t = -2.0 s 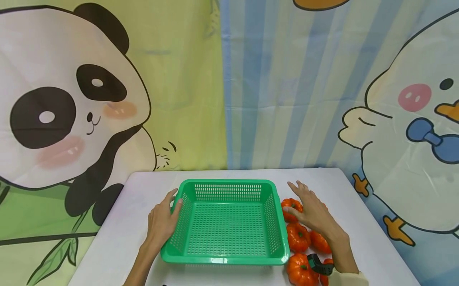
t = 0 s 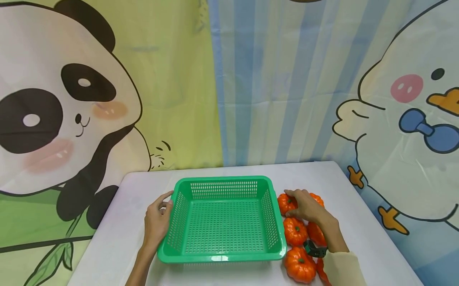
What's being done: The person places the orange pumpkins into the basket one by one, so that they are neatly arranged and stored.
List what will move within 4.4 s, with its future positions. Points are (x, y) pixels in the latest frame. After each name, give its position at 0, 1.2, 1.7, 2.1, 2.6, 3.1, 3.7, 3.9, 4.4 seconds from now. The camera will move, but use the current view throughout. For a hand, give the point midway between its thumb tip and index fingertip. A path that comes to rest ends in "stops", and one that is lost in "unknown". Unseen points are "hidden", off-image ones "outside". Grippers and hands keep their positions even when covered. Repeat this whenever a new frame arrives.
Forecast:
small orange pumpkin: (288, 204) (291, 200) (292, 200) (294, 200) (294, 198) (289, 197) (283, 200) (281, 201) (276, 203)
right hand: (283, 205) (288, 200) (289, 200) (289, 201) (290, 199) (286, 198) (279, 201) (277, 202) (272, 204)

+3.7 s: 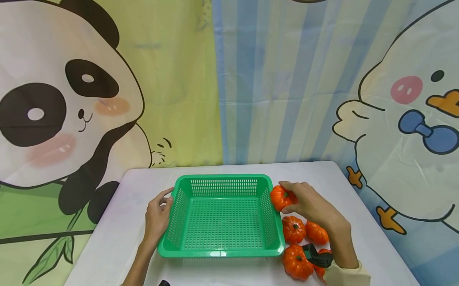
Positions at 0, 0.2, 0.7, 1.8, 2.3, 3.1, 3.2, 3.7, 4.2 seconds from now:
small orange pumpkin: (283, 198) (280, 199) (275, 201) (255, 210) (247, 215) (239, 218) (238, 218) (233, 221) (228, 224)
right hand: (278, 199) (276, 200) (271, 202) (249, 215) (241, 221) (233, 221) (233, 219) (227, 225) (222, 226)

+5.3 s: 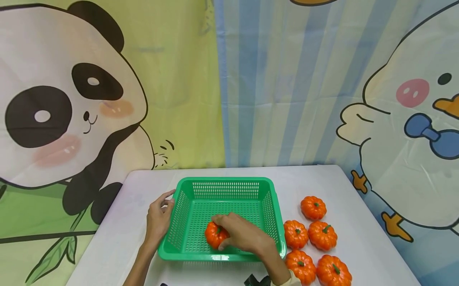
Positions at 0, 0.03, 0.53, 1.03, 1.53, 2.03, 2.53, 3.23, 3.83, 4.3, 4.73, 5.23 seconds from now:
small orange pumpkin: (218, 235) (217, 235) (214, 237) (209, 238) (201, 239) (196, 239) stops
right hand: (211, 238) (211, 239) (208, 243) (203, 245) (196, 246) (191, 246) (187, 246) (185, 244) (191, 237) (201, 223) (214, 213) (227, 208)

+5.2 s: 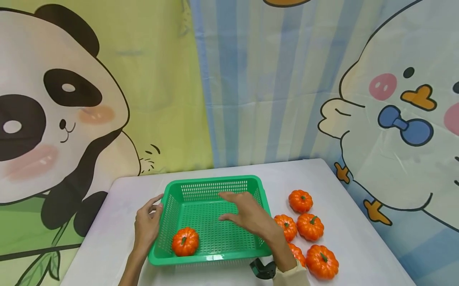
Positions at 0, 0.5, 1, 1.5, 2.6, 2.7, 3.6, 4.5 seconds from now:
right hand: (217, 208) (230, 202) (248, 194) (264, 192) (287, 194) (288, 194) (296, 199) (300, 201)

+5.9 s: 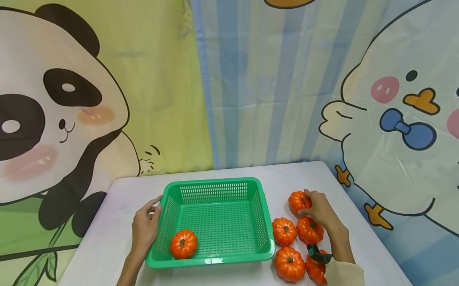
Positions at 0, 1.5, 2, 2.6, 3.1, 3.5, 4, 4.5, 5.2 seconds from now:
small orange pumpkin: (300, 203) (291, 199) (289, 199) (287, 200) (283, 200) (281, 200) (278, 199) (271, 200) (255, 203)
right hand: (301, 203) (291, 201) (289, 201) (287, 202) (282, 201) (280, 201) (277, 200) (270, 200) (256, 203)

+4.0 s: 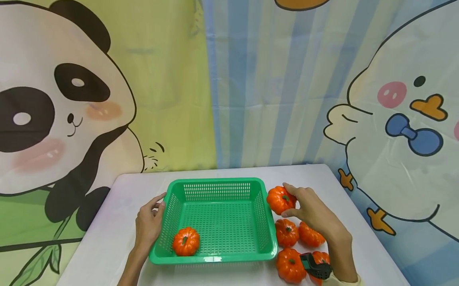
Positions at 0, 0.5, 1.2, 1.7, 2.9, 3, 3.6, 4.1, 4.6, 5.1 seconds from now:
small orange pumpkin: (281, 200) (274, 201) (259, 203) (248, 207) (232, 210) (232, 210) (225, 211) (219, 210) (211, 208) (205, 211)
right hand: (280, 201) (273, 201) (259, 203) (248, 205) (230, 212) (229, 212) (222, 213) (218, 219) (209, 216) (204, 219)

